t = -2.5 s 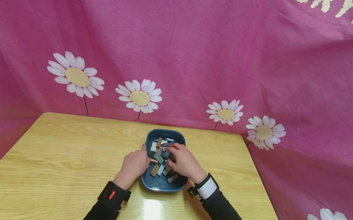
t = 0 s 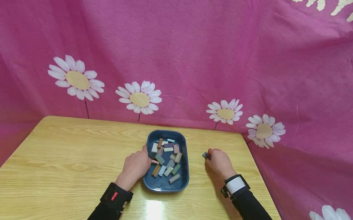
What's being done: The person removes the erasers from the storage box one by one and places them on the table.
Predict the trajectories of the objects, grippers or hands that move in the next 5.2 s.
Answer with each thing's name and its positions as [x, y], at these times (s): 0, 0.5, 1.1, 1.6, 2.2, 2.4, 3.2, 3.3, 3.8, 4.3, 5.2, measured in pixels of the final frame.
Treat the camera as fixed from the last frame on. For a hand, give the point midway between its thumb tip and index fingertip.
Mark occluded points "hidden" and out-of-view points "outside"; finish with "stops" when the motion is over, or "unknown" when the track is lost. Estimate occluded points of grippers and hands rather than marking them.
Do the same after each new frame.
brown eraser: [160, 143] [160, 143] [160, 143] [160, 143] [160, 142] [159, 142] [198, 134] [203, 137] [208, 148] stops
right hand: [209, 156] [201, 149] [171, 141] [166, 143] [162, 144] [162, 143] [196, 136] [201, 139] [210, 148] [202, 139] [162, 143]

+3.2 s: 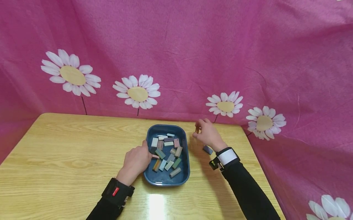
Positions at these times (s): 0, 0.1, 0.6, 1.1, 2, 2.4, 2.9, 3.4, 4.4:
brown eraser: [197, 128] [203, 131] [209, 142] stops
white eraser: [162, 137] [162, 137] [162, 137] [162, 137] hidden hidden [160, 137] [160, 137] [188, 126]
right hand: [196, 131] [201, 133] [210, 142] [202, 133] [162, 138] [163, 140] [163, 140] [163, 140] [188, 127]

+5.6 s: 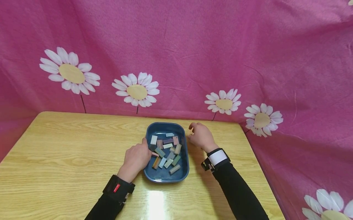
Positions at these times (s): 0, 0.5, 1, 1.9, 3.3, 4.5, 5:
purple eraser: [168, 141] [168, 141] [166, 141] [162, 141] [199, 135] [201, 140] [201, 140]
right hand: [191, 132] [173, 129] [161, 137] [165, 142] [198, 134] [170, 144] [159, 158]

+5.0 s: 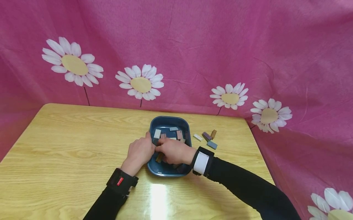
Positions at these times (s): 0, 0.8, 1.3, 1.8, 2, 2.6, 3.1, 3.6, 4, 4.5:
orange-brown eraser: [159, 158] [165, 151] [169, 146] [199, 136] [205, 142] [205, 148] stops
right hand: [162, 153] [161, 157] [175, 146] [202, 137] [207, 142] [208, 145] [187, 144] [166, 156] [163, 159] [164, 159]

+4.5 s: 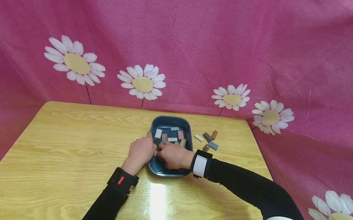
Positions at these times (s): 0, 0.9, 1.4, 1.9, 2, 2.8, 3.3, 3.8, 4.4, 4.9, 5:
light blue eraser: hidden [190, 140] [200, 142] [200, 145] stops
pale green eraser: [173, 158] [173, 158] [173, 158] [173, 158] [173, 158] [173, 158] hidden hidden hidden [171, 148] [177, 146]
right hand: [164, 159] [193, 141] [201, 143] [201, 146] [200, 146] [179, 141] [172, 156] [173, 160] [172, 161] [177, 154] [180, 149]

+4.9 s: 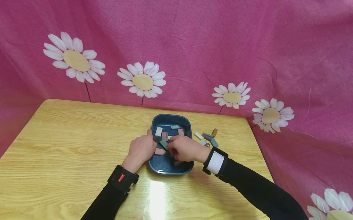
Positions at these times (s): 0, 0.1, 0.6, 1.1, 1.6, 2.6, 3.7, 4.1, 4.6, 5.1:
pale green eraser: [171, 147] [177, 144] [207, 135] [209, 141] [209, 142] hidden [209, 144] stops
dark green eraser: [181, 153] [181, 153] [181, 153] [181, 153] [181, 153] [181, 153] hidden hidden [179, 152] [207, 134]
right hand: [177, 152] [180, 148] [205, 137] [209, 140] [208, 138] [182, 142] [175, 159] [176, 157] [180, 152] [203, 137]

